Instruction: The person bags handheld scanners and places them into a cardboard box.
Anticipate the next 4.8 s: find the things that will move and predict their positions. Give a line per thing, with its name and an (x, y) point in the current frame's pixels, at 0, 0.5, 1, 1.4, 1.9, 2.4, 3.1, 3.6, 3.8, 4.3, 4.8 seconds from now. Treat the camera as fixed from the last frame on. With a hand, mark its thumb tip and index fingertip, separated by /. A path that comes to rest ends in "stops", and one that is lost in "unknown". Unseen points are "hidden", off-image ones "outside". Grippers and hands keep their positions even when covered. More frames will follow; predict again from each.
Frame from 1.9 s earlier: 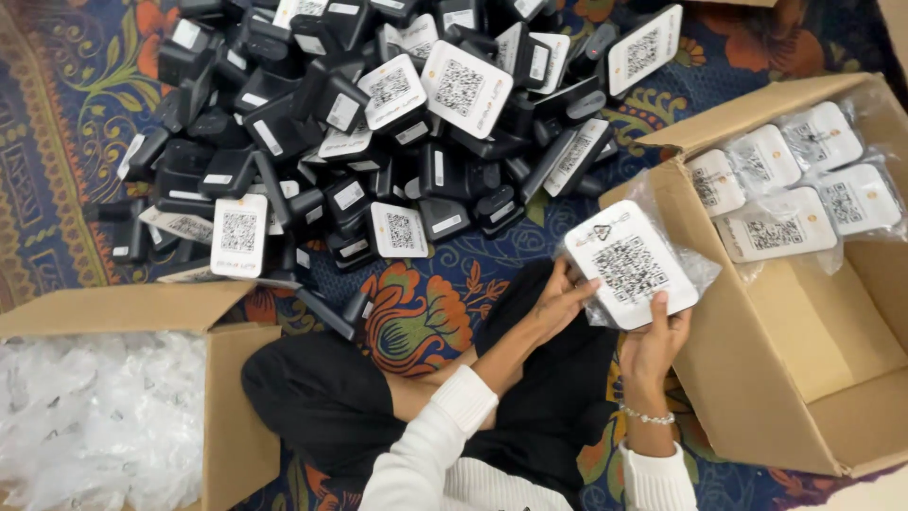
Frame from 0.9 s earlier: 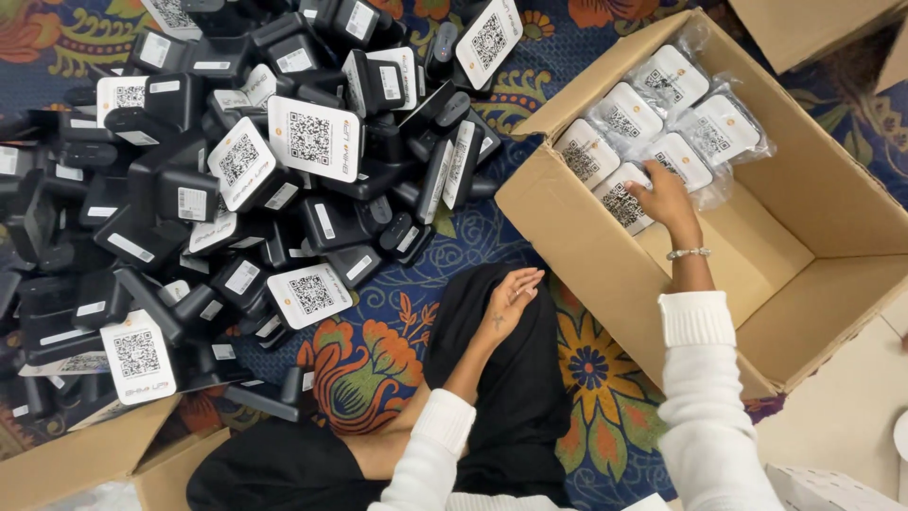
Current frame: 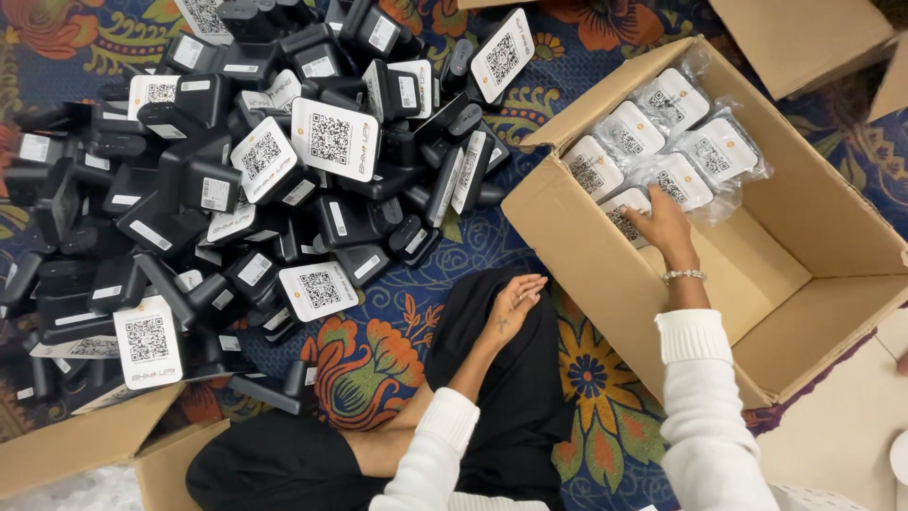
bagged black scanner with white QR face: (629, 216) (601, 239) stops
black scanner with white QR face: (277, 387) (277, 387) (277, 387) (237, 389) (326, 406) (313, 380) (296, 393) stops
clear plastic bag: hidden hidden hidden hidden hidden hidden hidden outside outside (277, 438) (277, 415)
left hand: (535, 295)/(539, 276) (503, 321)/(512, 300) (349, 365)/(333, 348) (293, 369)/(276, 366) (313, 413)/(300, 387) (333, 392)/(342, 377) outside outside outside (239, 433)/(251, 417) (228, 450)/(221, 433)
right hand: (622, 211)/(645, 194) (601, 190)/(607, 180) (366, 273)/(365, 263) (355, 396)/(352, 386) (345, 347)/(315, 339) (320, 362)/(316, 336) outside outside outside (291, 439)/(270, 387) (307, 385)/(303, 354)

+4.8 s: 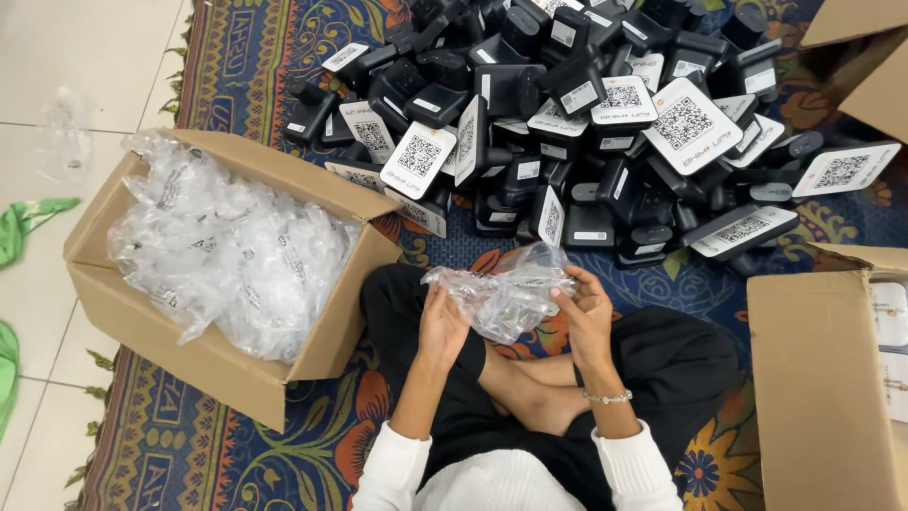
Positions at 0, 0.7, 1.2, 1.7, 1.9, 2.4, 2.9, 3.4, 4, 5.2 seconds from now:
clear plastic bag: (504, 294) (507, 304) (448, 341) (493, 350) (491, 343) (498, 329) (472, 323) (512, 255) (505, 235) (560, 237)
left hand: (444, 288)/(448, 272) (434, 286)/(439, 275) (452, 302)/(457, 296) (451, 302)/(446, 312) (453, 298)/(448, 301) (444, 268)/(443, 274) (509, 262)/(510, 240) (503, 132)/(513, 139) (498, 118)/(506, 124) (473, 180)/(473, 178)
right hand: (553, 292)/(565, 268) (582, 287)/(595, 286) (526, 342)/(529, 318) (576, 304)/(587, 296) (570, 291)/(579, 276) (559, 263)/(567, 245) (525, 259)/(526, 238) (592, 244)/(597, 225) (509, 335)/(548, 298) (667, 227)/(672, 229)

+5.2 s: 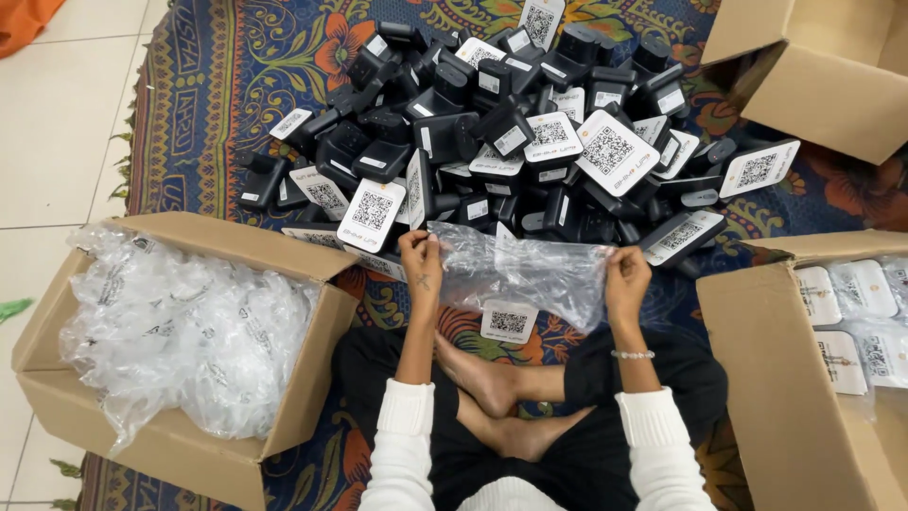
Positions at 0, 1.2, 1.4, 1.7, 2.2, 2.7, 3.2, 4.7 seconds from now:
clear plastic bag: (521, 277) (511, 290) (507, 286) (489, 271) (493, 279) (494, 279) (465, 307) (407, 283)
left hand: (433, 235)/(432, 233) (434, 269)/(437, 260) (437, 275)/(441, 261) (435, 275)/(426, 255) (433, 271)/(425, 255) (416, 269)/(418, 256) (438, 284)/(431, 266) (468, 313)/(470, 280)
right hand: (615, 254)/(619, 256) (589, 259)/(603, 257) (582, 250)/(588, 247) (574, 268)/(551, 283) (544, 309)/(541, 312) (564, 316)/(570, 309) (510, 355)/(513, 350) (504, 322)/(512, 302)

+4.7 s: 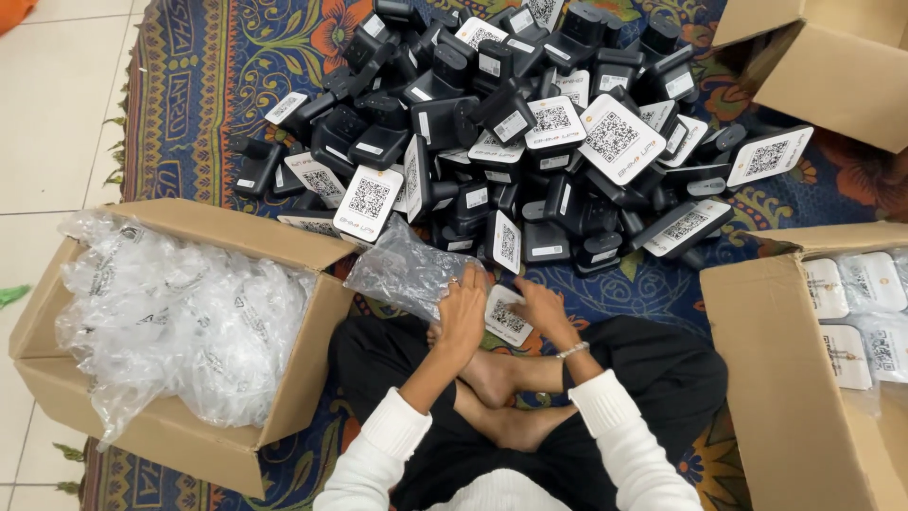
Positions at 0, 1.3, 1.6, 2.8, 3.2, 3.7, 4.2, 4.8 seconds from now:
black scanner with white QR face: (508, 315) (565, 317) (519, 329) (523, 322) (528, 320) (523, 318) (527, 320) (523, 327)
clear plastic bag: (409, 273) (484, 275) (490, 299) (529, 336) (524, 336) (521, 329) stops
left hand: (471, 302)/(473, 269) (509, 336)/(518, 283) (532, 348)/(541, 299) (557, 410)/(580, 393) (513, 345)/(516, 332) (486, 349)/(496, 336) (484, 333)/(486, 327) (485, 342)/(507, 307)
right hand: (507, 311)/(515, 290) (584, 325)/(587, 308) (545, 344)/(561, 328) (526, 342)/(546, 323) (529, 352)/(548, 318) (559, 350)/(545, 326) (568, 331)/(576, 316) (566, 336)/(557, 324)

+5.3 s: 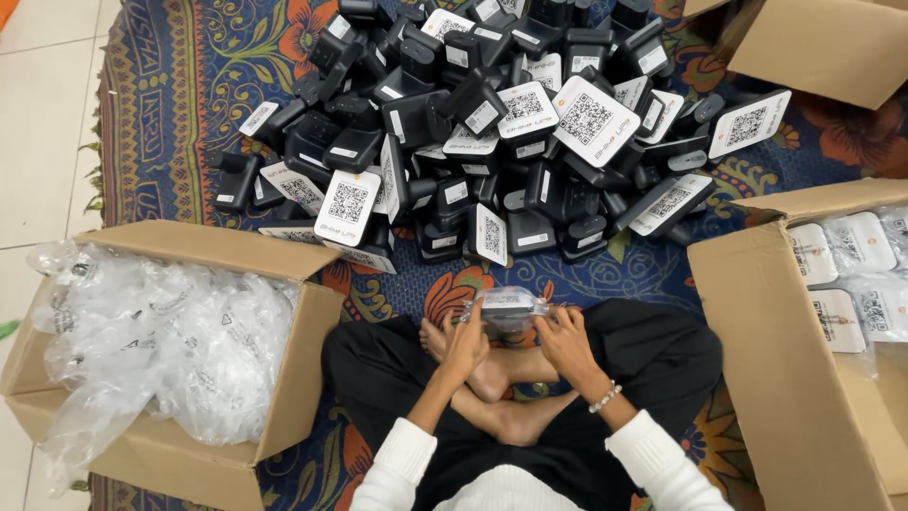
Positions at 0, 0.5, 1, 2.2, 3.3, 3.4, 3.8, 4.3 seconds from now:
black scanner with white QR face: (508, 308) (504, 307) (507, 316) outside (900, 361) (900, 361) (900, 361) hidden
black scanner with white QR face: (490, 234) (490, 234) (490, 234) (490, 234) (490, 234) (490, 234) (488, 242) (507, 291)
clear plastic bag: (508, 312) (505, 307) (510, 313) outside (897, 361) (897, 361) (897, 361) hidden
left hand: (480, 335)/(480, 292) (492, 326)/(486, 321) (508, 334)/(499, 325) (640, 378)/(630, 333) (557, 301)/(559, 283) (506, 259)/(492, 239) (481, 246)/(463, 221) (505, 276)/(511, 262)
right hand: (543, 332)/(535, 317) (513, 316)/(535, 305) (529, 322)/(550, 302) outside (581, 265)/(595, 242) (531, 298)/(542, 274) (519, 314)/(526, 294) (508, 318)/(523, 285)

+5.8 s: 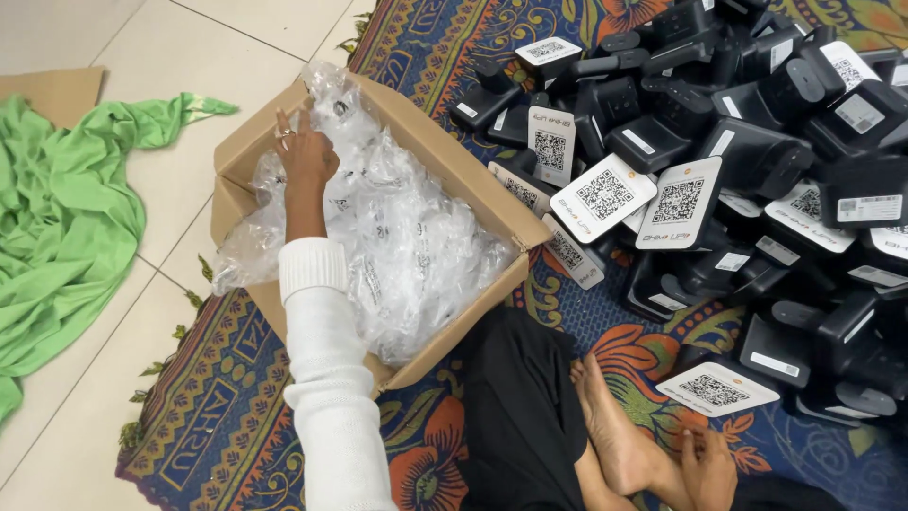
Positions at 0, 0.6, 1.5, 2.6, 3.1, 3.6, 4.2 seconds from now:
clear plastic bag: hidden (484, 227) (668, 349) (707, 385) (672, 437) (663, 451) (657, 449)
left hand: (324, 153)/(336, 144) (479, 278)/(491, 265) (410, 277)/(395, 254) (668, 453)/(672, 357) (648, 368)/(647, 351) (656, 377)/(659, 369) (635, 363)/(633, 355)
right hand: (687, 429)/(692, 425) (680, 422)/(683, 419) (695, 361)/(703, 353) (696, 409)/(750, 388) (695, 494)/(744, 442) (754, 450)/(763, 428) (772, 454)/(772, 449)

